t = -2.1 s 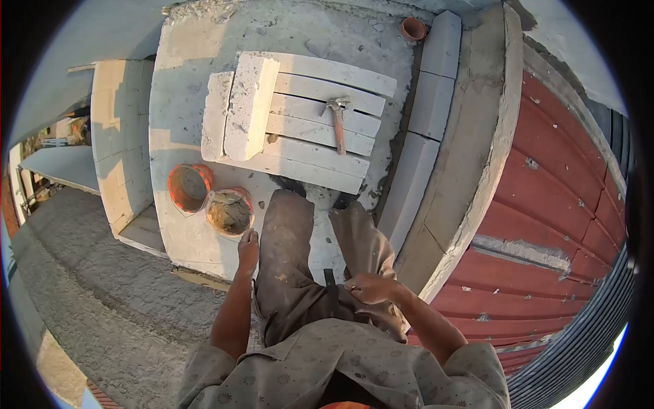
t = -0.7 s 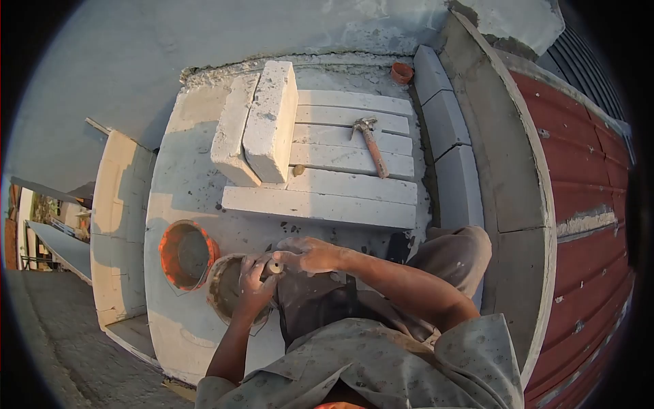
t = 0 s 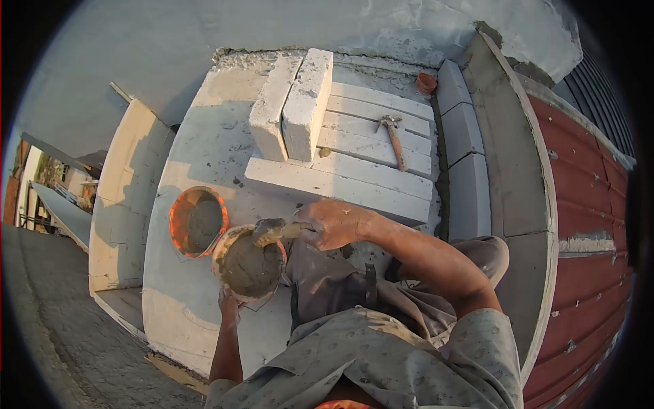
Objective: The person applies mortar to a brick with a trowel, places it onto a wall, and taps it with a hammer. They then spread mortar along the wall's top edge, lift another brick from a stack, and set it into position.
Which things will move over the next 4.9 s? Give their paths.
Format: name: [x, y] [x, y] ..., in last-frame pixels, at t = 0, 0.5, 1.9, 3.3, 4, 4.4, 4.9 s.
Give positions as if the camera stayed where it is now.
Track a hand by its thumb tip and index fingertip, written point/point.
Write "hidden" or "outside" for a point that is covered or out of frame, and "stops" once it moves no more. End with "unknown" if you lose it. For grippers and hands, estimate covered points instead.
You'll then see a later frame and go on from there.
wooden-handled trowel: [278, 231] [307, 218] [435, 109] [490, 164] [486, 147] [486, 147] [489, 120]
left hand: [225, 284]/[229, 281] [227, 286]/[232, 292] [329, 83]/[309, 71] unknown
right hand: [309, 239]/[299, 229] [360, 198]/[346, 200] [435, 114]/[431, 120] [491, 193]/[490, 191] [496, 160]/[495, 165] [491, 160]/[491, 165] [500, 142]/[506, 136]

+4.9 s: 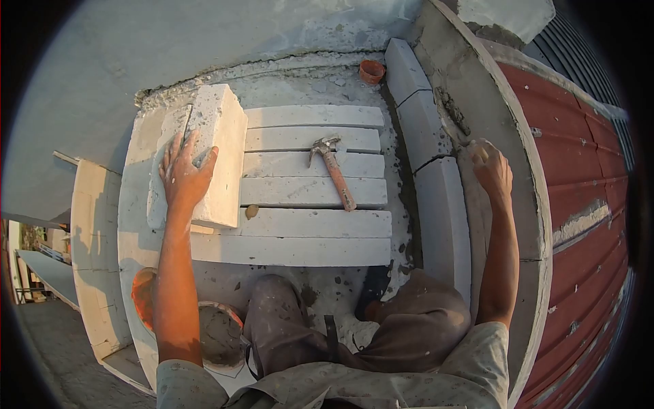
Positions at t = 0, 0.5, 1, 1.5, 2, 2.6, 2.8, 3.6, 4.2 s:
wooden-handled trowel: [458, 123] [447, 77] [436, 107] [443, 135] [484, 105] [446, 127] [463, 174] [437, 155] [300, 284]
orange mortar bucket: [143, 298] [143, 298] [143, 298] [143, 298] [143, 298] [143, 298] [143, 298] [155, 306] [156, 280]
left hand: [213, 153]/[193, 132] [213, 153]/[193, 133] [213, 153]/[194, 133] [213, 153]/[193, 133] [214, 153]/[194, 133] [215, 152]/[193, 132] [214, 151]/[193, 132] [128, 332]/[121, 328] [148, 307]/[149, 305]
right hand: [475, 153]/[483, 141] [459, 103]/[458, 107] [451, 116]/[454, 114] [457, 160]/[457, 155] [484, 153]/[485, 148] [456, 140]/[455, 152] [474, 198]/[469, 205] [470, 228]/[462, 210] [357, 318]/[356, 296]

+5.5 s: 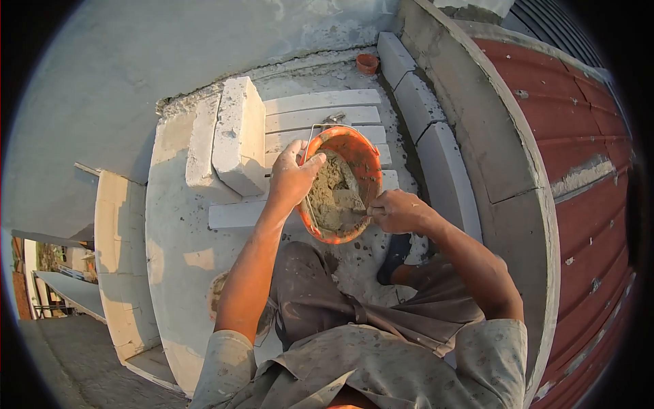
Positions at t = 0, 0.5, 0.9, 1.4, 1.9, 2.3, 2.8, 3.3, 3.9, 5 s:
wooden-handled trowel: [349, 208] [387, 164] [459, 119] [452, 125] [501, 167] [477, 160] [383, 181] [383, 164] [461, 118] [469, 150]
orange mortar bucket: [338, 184] [336, 169] [336, 170] [331, 170] [333, 170] [330, 170] [343, 175] [334, 169] stops
left hand: [318, 154]/[307, 144] [313, 134]/[305, 134] [314, 132]/[304, 131] [308, 129]/[302, 131] [306, 134]/[300, 134] [302, 140]/[296, 140] [327, 141]/[318, 141] [307, 137]/[298, 139] [314, 132]/[306, 135] [312, 135]/[305, 137]
right hand: [380, 218]/[382, 214] [431, 195]/[430, 201] [473, 126]/[471, 131] [464, 137]/[461, 144] [504, 204]/[500, 201] [487, 194]/[485, 199] [418, 199]/[416, 197] [429, 195]/[425, 181] [470, 141]/[466, 146] [474, 166]/[470, 172]

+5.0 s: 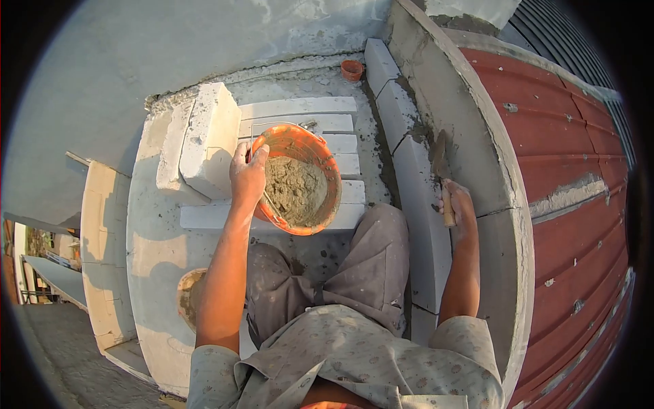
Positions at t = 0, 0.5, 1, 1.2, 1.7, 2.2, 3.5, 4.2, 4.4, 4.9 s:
wooden-handled trowel: [441, 164] [354, 182] [318, 204] [322, 198] [421, 116] [400, 83] [418, 91] [419, 135] [398, 144] [322, 218]
left hand: [266, 146]/[262, 147] [271, 153]/[265, 154] [275, 147]/[267, 147] [267, 142]/[261, 145] [273, 140]/[268, 145] [274, 143]/[268, 146] [268, 145]/[263, 148] [267, 141]/[261, 144] [268, 148]/[263, 152] [283, 152]/[269, 147]
right hand: [445, 181]/[441, 187] [397, 206]/[399, 190] [357, 221]/[350, 208] [366, 218]/[360, 204] [431, 125]/[428, 131] [397, 87]/[396, 93] [419, 110]/[420, 108] [429, 151]/[430, 152] [428, 180]/[425, 169] [365, 219]/[360, 218]

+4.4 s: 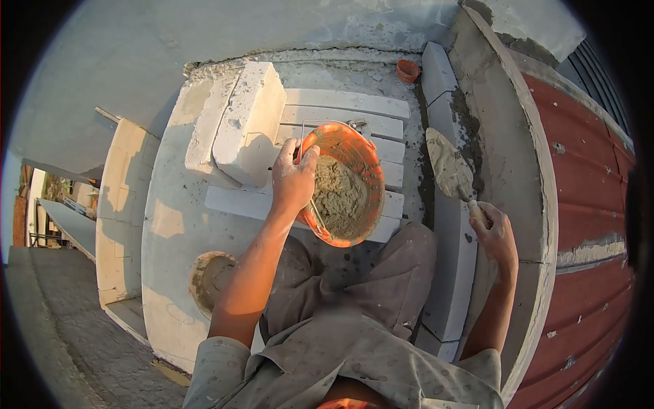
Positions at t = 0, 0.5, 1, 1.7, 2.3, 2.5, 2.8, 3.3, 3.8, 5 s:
wooden-handled trowel: [452, 172] [361, 236] [403, 185] [460, 132] [473, 174] [503, 176] [491, 201] [504, 168] [481, 138] [357, 233]
orange mortar bucket: [338, 184] [339, 198] [344, 184] [347, 178] [346, 179] [349, 183] [344, 193] [335, 194] [345, 191] [343, 197]
left hand: [316, 151]/[309, 153] [333, 160]/[318, 149] [321, 145]/[313, 146] [320, 143]/[310, 142] [326, 143]/[312, 142] [327, 147]/[316, 146] [316, 160]/[308, 161] [303, 163]/[298, 163] [318, 159]/[310, 159] [327, 160]/[322, 148]
right hand: [474, 218]/[473, 204] [405, 249]/[399, 244] [443, 236]/[436, 223] [464, 148]/[462, 150] [480, 191]/[479, 196] [497, 220]/[510, 206] [485, 230]/[500, 215] [480, 207]/[494, 191] [472, 171]/[483, 155] [402, 240]/[398, 242]

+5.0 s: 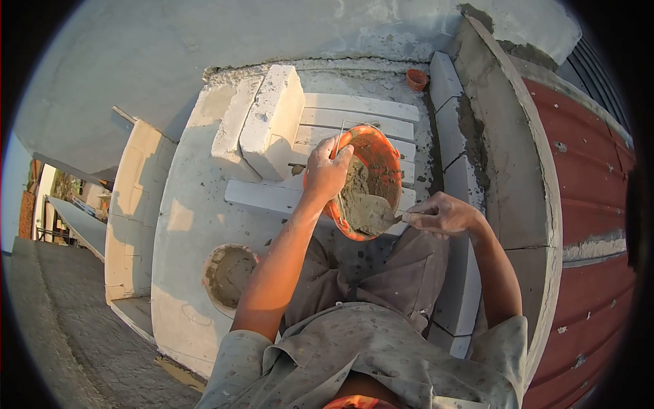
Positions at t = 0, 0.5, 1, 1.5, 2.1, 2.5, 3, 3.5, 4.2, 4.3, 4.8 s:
wooden-handled trowel: [375, 215] [432, 156] [468, 128] [482, 168] [496, 212] [484, 208] [470, 222] [370, 238] [489, 234] [501, 241] [490, 241]
orange mortar bucket: [362, 182] [362, 175] [361, 174] [363, 173] [358, 180] [356, 181] [351, 190] [369, 205] [370, 197] stops
left hand: [348, 147]/[343, 138] [339, 141]/[337, 134] [333, 139]/[330, 134] [336, 139]/[330, 135] [331, 144]/[328, 137] [326, 147]/[326, 137] [321, 163]/[318, 150] [358, 177]/[358, 164] [351, 164]/[348, 151] [344, 167]/[343, 154] [344, 168]/[341, 154]
right hand: [417, 221]/[412, 224] [469, 201]/[457, 195] [473, 149]/[467, 155] [485, 189]/[482, 190] [507, 239]/[499, 235] [488, 228]/[480, 228] [475, 282]/[480, 266] [399, 263]/[395, 252] [493, 266]/[486, 263] [497, 268]/[490, 268] [484, 270]/[480, 267]

